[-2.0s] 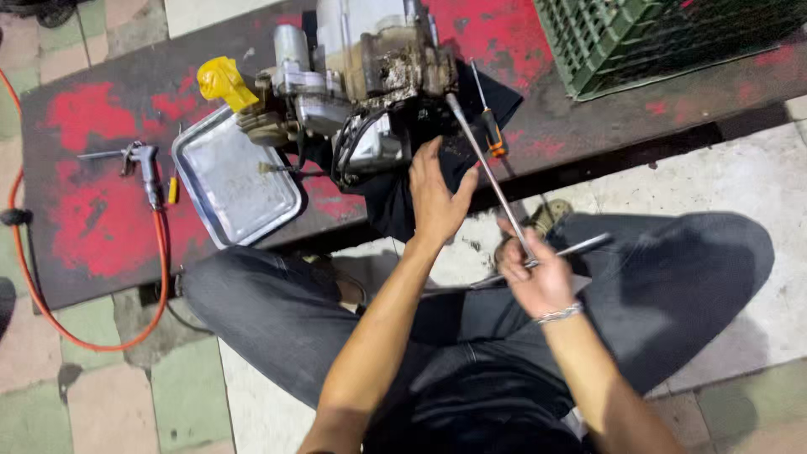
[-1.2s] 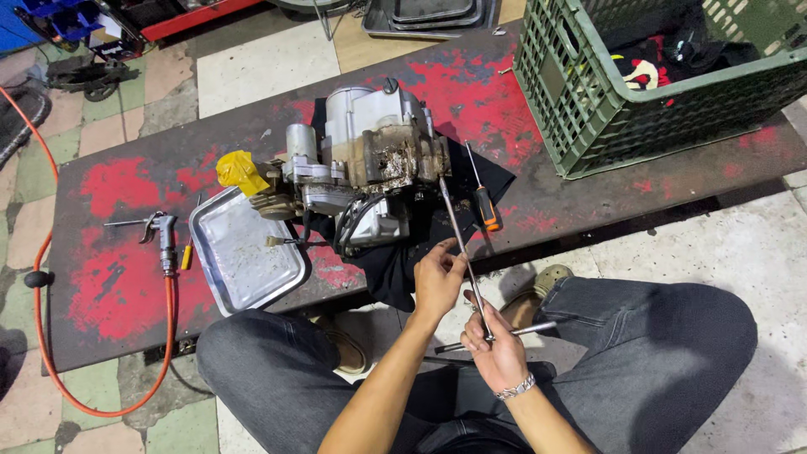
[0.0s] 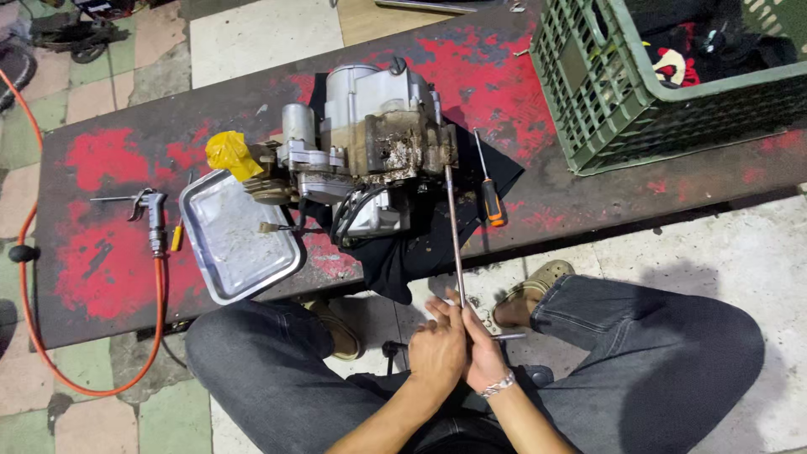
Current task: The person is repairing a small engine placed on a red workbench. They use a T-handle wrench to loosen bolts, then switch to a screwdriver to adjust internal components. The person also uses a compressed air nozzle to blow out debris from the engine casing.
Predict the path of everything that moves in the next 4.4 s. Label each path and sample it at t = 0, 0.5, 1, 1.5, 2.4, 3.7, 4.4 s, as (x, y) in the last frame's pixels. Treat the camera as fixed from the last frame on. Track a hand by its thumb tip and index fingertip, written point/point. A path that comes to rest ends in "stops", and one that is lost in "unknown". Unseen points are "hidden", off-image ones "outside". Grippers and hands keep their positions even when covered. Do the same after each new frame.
left hand: (454, 327)/(447, 308) (475, 330)/(466, 310) (458, 320)/(450, 310) (442, 324)/(483, 354) (460, 243)/(463, 245) (468, 241)/(451, 247) (458, 231)/(457, 224)
right hand: (469, 309)/(446, 294) (460, 310)/(454, 301) (438, 315)/(465, 272) (451, 291)/(447, 297) (451, 283)/(449, 292) stops

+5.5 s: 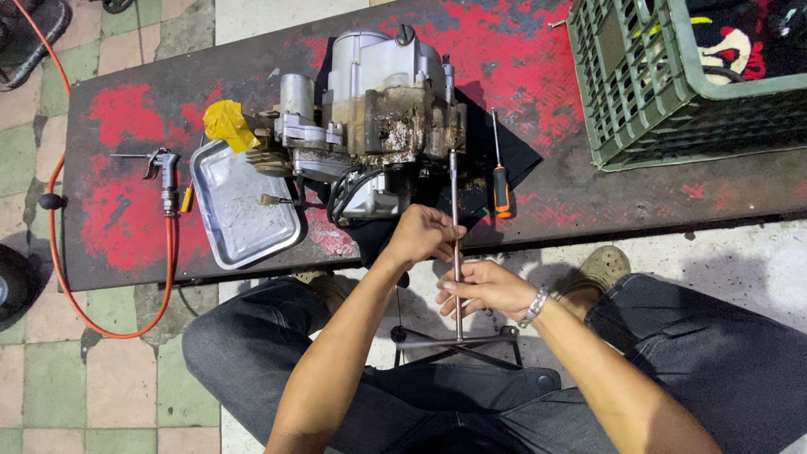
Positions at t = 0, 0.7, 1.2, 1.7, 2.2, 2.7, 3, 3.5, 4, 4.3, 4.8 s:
steel T-handle wrench: (455, 246) (455, 246) (458, 246) (454, 244) (451, 246) (457, 252) (456, 253) (452, 254) (466, 271) (464, 273) (469, 268)
left hand: (465, 229)/(458, 236) (462, 230)/(466, 217) (470, 227)/(454, 231) (467, 229)/(461, 224) (453, 186)/(460, 183) (447, 153)/(457, 160) (451, 153)/(461, 161) (452, 156)/(463, 162) (449, 162)/(459, 161) (446, 164)/(454, 163) (445, 166)/(453, 168)
right hand: (450, 288)/(444, 288) (455, 285)/(445, 285) (447, 292)/(449, 294) (449, 288)/(453, 285) (449, 291)/(442, 292) (455, 291)/(442, 290) (447, 293)/(452, 291) (443, 292)/(443, 297) (454, 309)/(456, 312) (454, 307)/(456, 311) (456, 302)/(458, 303)

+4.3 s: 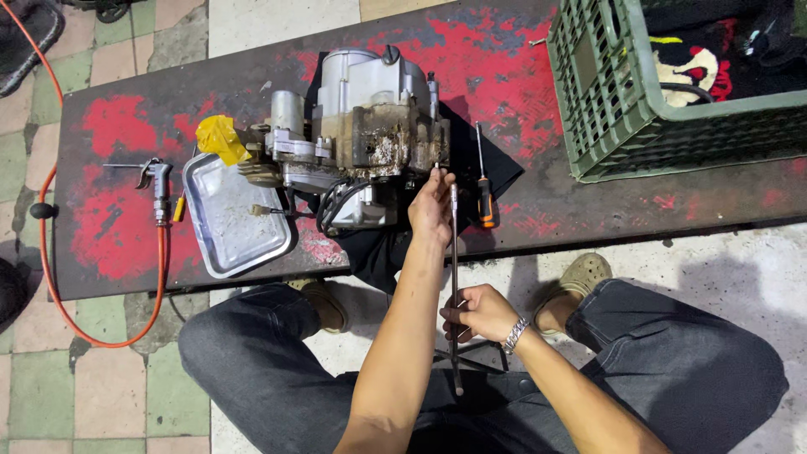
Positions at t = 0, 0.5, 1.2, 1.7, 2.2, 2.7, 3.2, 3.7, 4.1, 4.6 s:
steel T-handle wrench: (455, 277) (460, 273) (523, 172) (526, 167) (517, 170) stops
orange and black screwdriver: (483, 180) (483, 180) (483, 180) (483, 180) (483, 180) (483, 180) (483, 180) (483, 180) (478, 186) (484, 215)
long steel bolt: (438, 166) (436, 169) (435, 168) (439, 169) (435, 173) (420, 224) (288, 269) (240, 223) (205, 190) (205, 190)
small dark metal clip: hidden hidden hidden hidden (447, 161) (441, 200) (345, 277) (246, 198) stops
left hand: (437, 172)/(445, 172) (436, 175)/(444, 176) (438, 177)/(443, 174) (440, 182)/(448, 179) (434, 184)/(448, 182) (426, 242)/(438, 243) (327, 278)/(337, 276) (297, 249)/(304, 253) (400, 253)/(405, 261) (438, 265)/(441, 267)
right hand: (445, 311)/(448, 314) (447, 306)/(450, 307) (519, 199)/(526, 187) (530, 187)/(547, 167) (453, 158)/(459, 148) (447, 197)/(447, 190) (358, 266)/(360, 257) (309, 267)/(313, 255) (472, 201)/(495, 181) (481, 227)/(487, 218)

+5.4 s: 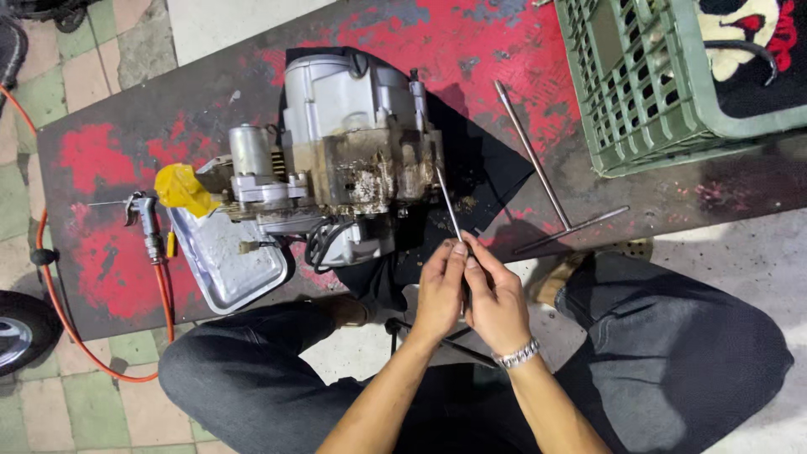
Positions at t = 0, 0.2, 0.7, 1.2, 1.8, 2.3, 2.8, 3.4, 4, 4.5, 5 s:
orange and black screwdriver: (459, 240) (460, 247) (449, 248) (438, 257) (441, 266) (447, 263) (412, 237) (429, 259) (431, 238) (428, 257) (412, 256)
left hand: (459, 245)/(471, 252) (461, 249)/(471, 258) (444, 242)/(458, 258) (439, 257)/(455, 272) (442, 264)/(454, 284) (446, 254)/(455, 273) (415, 232)/(415, 253) (427, 248)/(443, 266) (427, 226)/(441, 250) (426, 252)/(443, 271) (409, 245)/(436, 273)
right hand: (467, 259)/(459, 234) (467, 264)/(459, 240) (454, 271)/(453, 241) (446, 283)/(448, 253) (454, 295)/(446, 270) (467, 286)/(450, 262) (420, 267)/(417, 239) (439, 283)/(435, 255) (441, 258)/(429, 231) (441, 287)/(432, 259) (417, 290)/(420, 256)

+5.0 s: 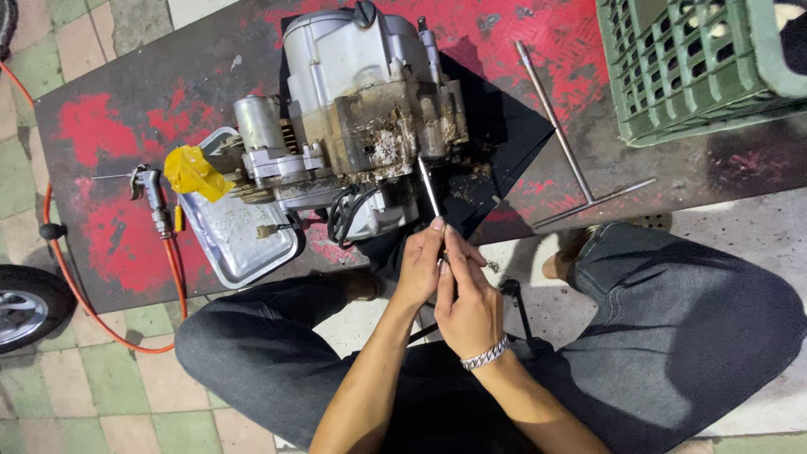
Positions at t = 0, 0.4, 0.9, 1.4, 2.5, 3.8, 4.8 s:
orange and black screwdriver: (443, 231) (445, 212) (468, 212) (467, 212) (447, 216) (427, 171) (449, 186)
left hand: (436, 218)/(465, 247) (445, 199)/(449, 226) (467, 201)/(477, 228) (463, 197)/(472, 222) (446, 203)/(459, 233) (434, 166)/(473, 188) (450, 170)/(480, 198)
right hand: (447, 266)/(451, 230) (462, 243)/(444, 215) (498, 238)/(476, 215) (491, 237)/(469, 209) (468, 247)/(452, 218) (447, 220)/(428, 178) (454, 223)/(447, 186)

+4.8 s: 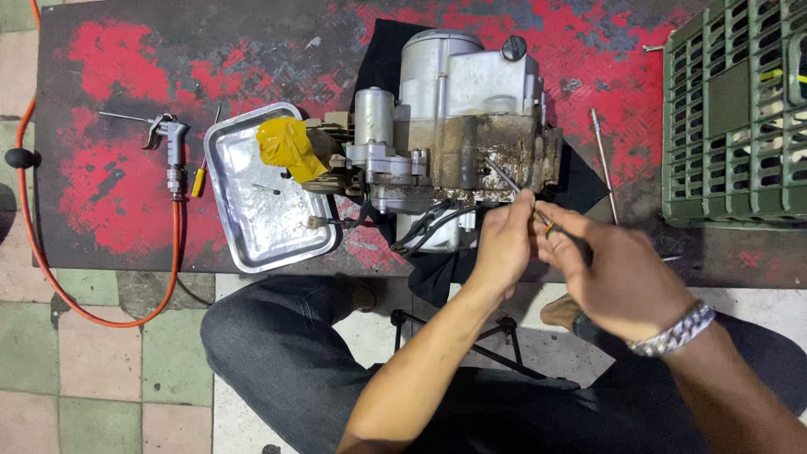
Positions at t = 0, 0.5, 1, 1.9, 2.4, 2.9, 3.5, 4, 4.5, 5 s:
orange and black screwdriver: (532, 207) (519, 251) (507, 250) (485, 260) (486, 245) (487, 255) (488, 245) (517, 259) (525, 271) (517, 268)
left hand: (521, 194)/(544, 224) (516, 235)/(537, 271) (509, 236)/(519, 268) (492, 247)/(494, 277) (489, 233)/(486, 266) (490, 243)/(494, 272) (493, 226)/(489, 261) (520, 247)/(529, 284) (536, 256)/(529, 284) (520, 264)/(510, 289)
right hand: (555, 240)/(542, 206) (537, 291)/(533, 254) (522, 291)/(510, 258) (497, 302)/(490, 272) (499, 286)/(487, 257) (493, 298)/(488, 267) (496, 281)/(496, 250) (523, 305)/(521, 271) (531, 306)/(530, 280) (519, 316)/(518, 287)

